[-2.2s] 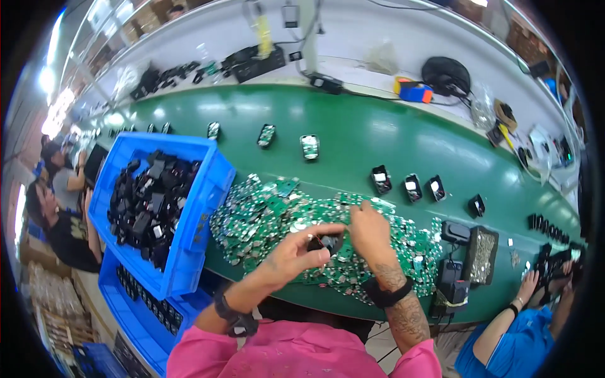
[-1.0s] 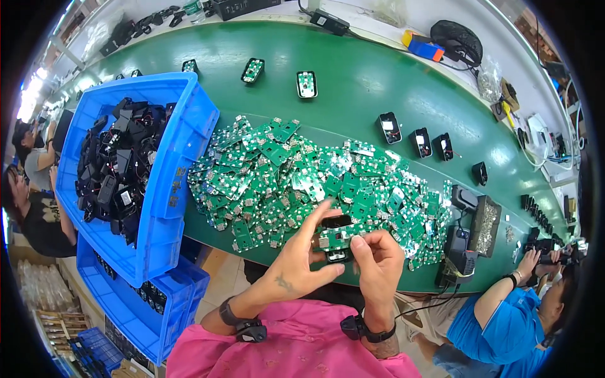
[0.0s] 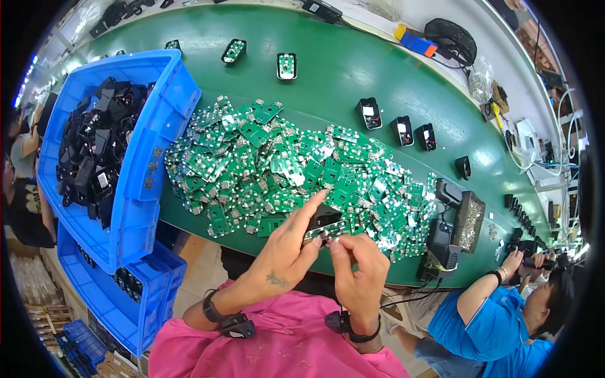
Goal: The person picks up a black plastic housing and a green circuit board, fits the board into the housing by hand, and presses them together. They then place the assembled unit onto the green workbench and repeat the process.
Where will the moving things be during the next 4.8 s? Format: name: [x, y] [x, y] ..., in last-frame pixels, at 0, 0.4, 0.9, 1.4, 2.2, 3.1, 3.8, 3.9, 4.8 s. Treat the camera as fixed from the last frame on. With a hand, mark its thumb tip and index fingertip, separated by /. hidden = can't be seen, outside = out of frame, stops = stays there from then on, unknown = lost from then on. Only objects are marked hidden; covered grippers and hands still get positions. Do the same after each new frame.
black plastic housing: [324, 221] [336, 229] [338, 231] [338, 233] [314, 221] [312, 226] [326, 234] [325, 235] [319, 234]
green circuit board: [325, 232] [332, 241] [336, 245] [337, 248] [314, 231] [310, 236] [322, 240] [322, 240] [317, 242]
left hand: [315, 240]/[321, 192] [322, 250]/[333, 193] [324, 256]/[341, 200] [323, 259]/[345, 205] [316, 248]/[320, 205] [296, 240]/[315, 211] [306, 241]/[321, 209] [306, 243]/[320, 211] [311, 231]/[318, 210]
right hand: [335, 244]/[339, 243] [337, 256]/[337, 254] [339, 257]/[342, 257] [340, 261]/[346, 261] [324, 229]/[329, 229] [317, 246]/[319, 246] [327, 242]/[328, 252] [328, 241]/[329, 251] [310, 253]/[314, 236]

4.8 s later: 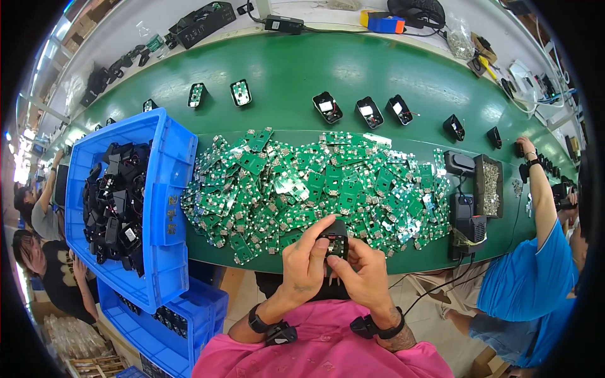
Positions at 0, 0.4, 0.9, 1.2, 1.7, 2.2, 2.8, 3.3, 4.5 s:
black plastic housing: [335, 240] [341, 244] [333, 244] [343, 246] [288, 120] [260, 92] stops
green circuit board: [335, 248] [332, 247] [330, 245] [339, 245] [285, 120] [259, 91] stops
black plastic housing: [327, 108] [327, 108] [327, 108] [327, 108] [327, 108] [321, 106] [305, 180] [307, 218] [333, 238]
green circuit board: hidden hidden hidden hidden hidden hidden hidden [367, 238] [336, 261]
left hand: [325, 239]/[328, 217] [334, 251]/[339, 233] [318, 234]/[325, 230] [326, 251]/[327, 230] [300, 147]/[282, 104] [313, 132]/[297, 91] [316, 207]/[313, 156] [322, 231]/[331, 206] [346, 262]/[338, 221]
right hand: [331, 260]/[333, 243] [336, 260]/[341, 238] [319, 275]/[337, 226] [328, 265]/[343, 226] [345, 252]/[352, 223] [368, 259]/[370, 246] [357, 218]/[348, 198] [379, 227]/[375, 220] [348, 258]/[350, 257]

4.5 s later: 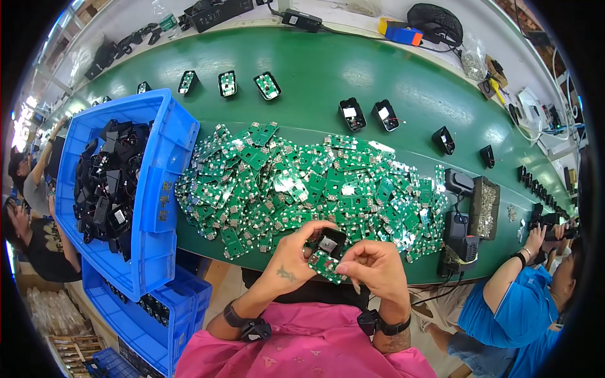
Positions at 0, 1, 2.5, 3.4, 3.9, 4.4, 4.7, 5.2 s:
black plastic housing: [329, 244] [335, 246] [334, 239] [328, 238] [329, 258] [335, 261] [338, 259] [336, 252]
green circuit board: [328, 266] [336, 250] [333, 254] [331, 253] [335, 264] [335, 273] [336, 264] [336, 256]
left hand: [337, 268]/[333, 226] [333, 258]/[336, 224] [323, 258]/[327, 222] [325, 264]/[320, 221] [335, 271]/[342, 237] [329, 257]/[344, 230] [323, 256]/[336, 223] [327, 255]/[334, 230]
right hand: [340, 265]/[342, 263] [344, 249]/[346, 246] [340, 265]/[342, 263] [340, 256]/[341, 259] [354, 255]/[351, 257] [339, 262]/[346, 267] [344, 260]/[344, 269] [343, 253]/[351, 264]

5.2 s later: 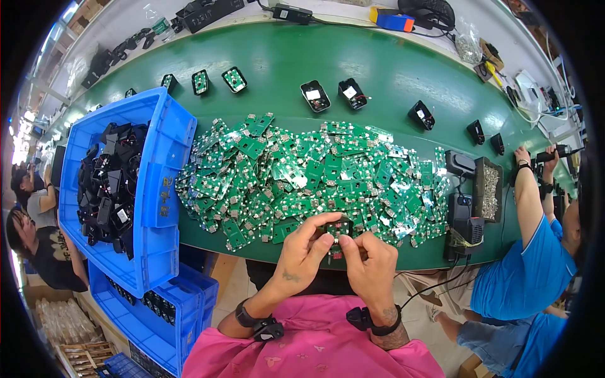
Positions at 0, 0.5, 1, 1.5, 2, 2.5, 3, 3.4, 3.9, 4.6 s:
black plastic housing: [336, 235] [343, 236] [340, 238] [273, 78] [281, 78] stops
green circuit board: [336, 240] [340, 243] [339, 242] [271, 77] [281, 77] stops
black plastic housing: [316, 96] [316, 96] [316, 96] [316, 96] [331, 89] [445, 112] [371, 214] [362, 216] [373, 219] [370, 220]
green circuit board: hidden hidden hidden hidden hidden [379, 195] [357, 208] [353, 225] [354, 219] [350, 223]
left hand: [329, 241]/[335, 216] [332, 234]/[332, 213] [325, 228]/[331, 212] [270, 77]/[265, 74] [305, 113]/[298, 80] [329, 146]/[328, 111] [337, 227]/[339, 171] [335, 225]/[329, 173] [338, 230]/[336, 175] [341, 232]/[341, 189]
right hand: [345, 239]/[353, 250] [348, 236]/[351, 212] [345, 247]/[355, 217] [316, 268]/[315, 250] [354, 217]/[361, 197] [374, 217]/[383, 195] [371, 222]/[366, 205] [367, 237]/[363, 216] [360, 239]/[366, 211] [353, 238]/[352, 228]

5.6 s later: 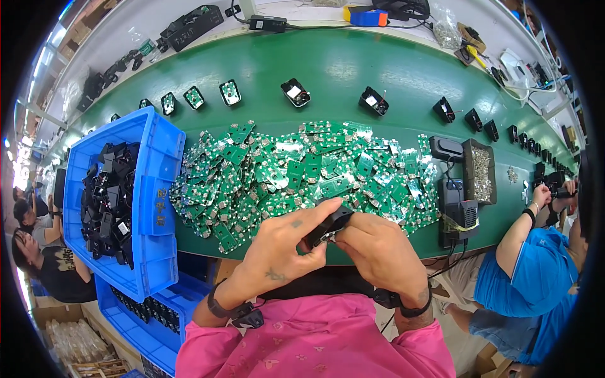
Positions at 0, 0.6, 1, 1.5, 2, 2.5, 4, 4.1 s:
black plastic housing: [328, 227] [320, 222] [309, 214] [312, 217] [309, 217] [304, 215] [321, 168] [323, 132]
green circuit board: [330, 235] [325, 233] [319, 230] [317, 225] [309, 227] [306, 222] [316, 172] [318, 136]
left hand: [320, 246]/[339, 199] [319, 245]/[324, 199] [314, 247]/[302, 193] [303, 234]/[310, 200] [297, 225]/[300, 193] [301, 223]/[301, 200] [324, 194]/[314, 146] [329, 158]/[315, 114]
right hand: [344, 245]/[342, 238] [334, 238]/[338, 237] [334, 224]/[333, 227] [321, 225]/[323, 239] [313, 234]/[315, 238] [322, 221]/[332, 232] [326, 228]/[338, 195] [329, 230]/[339, 200]

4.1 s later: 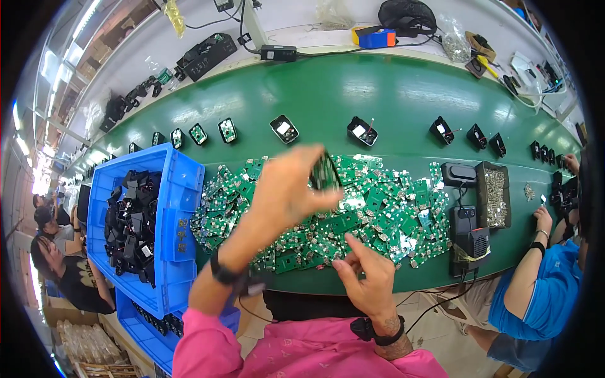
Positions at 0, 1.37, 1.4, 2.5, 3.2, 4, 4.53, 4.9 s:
black plastic housing: [324, 174] [254, 141] stops
green circuit board: [323, 174] [251, 141] stops
black plastic housing: [285, 129] [292, 228] [294, 234] [309, 251] [317, 241] [312, 252] [309, 265] [310, 263]
green circuit board: hidden [345, 201] [341, 218] [330, 243] [327, 243] [323, 251] [323, 267] [324, 268]
left hand: [335, 195]/[320, 151] [301, 217]/[315, 195] [303, 225]/[316, 202] [336, 267]/[311, 220] [323, 259]/[321, 223] [321, 260]/[313, 226] [315, 276]/[314, 234] [316, 276]/[316, 234]
right hand: [335, 264]/[344, 237] [354, 186]/[358, 177] [354, 191]/[358, 182] [338, 243]/[343, 236] [336, 243]/[342, 240] [333, 254]/[335, 251] [335, 277]/[341, 273] [335, 278]/[341, 273]

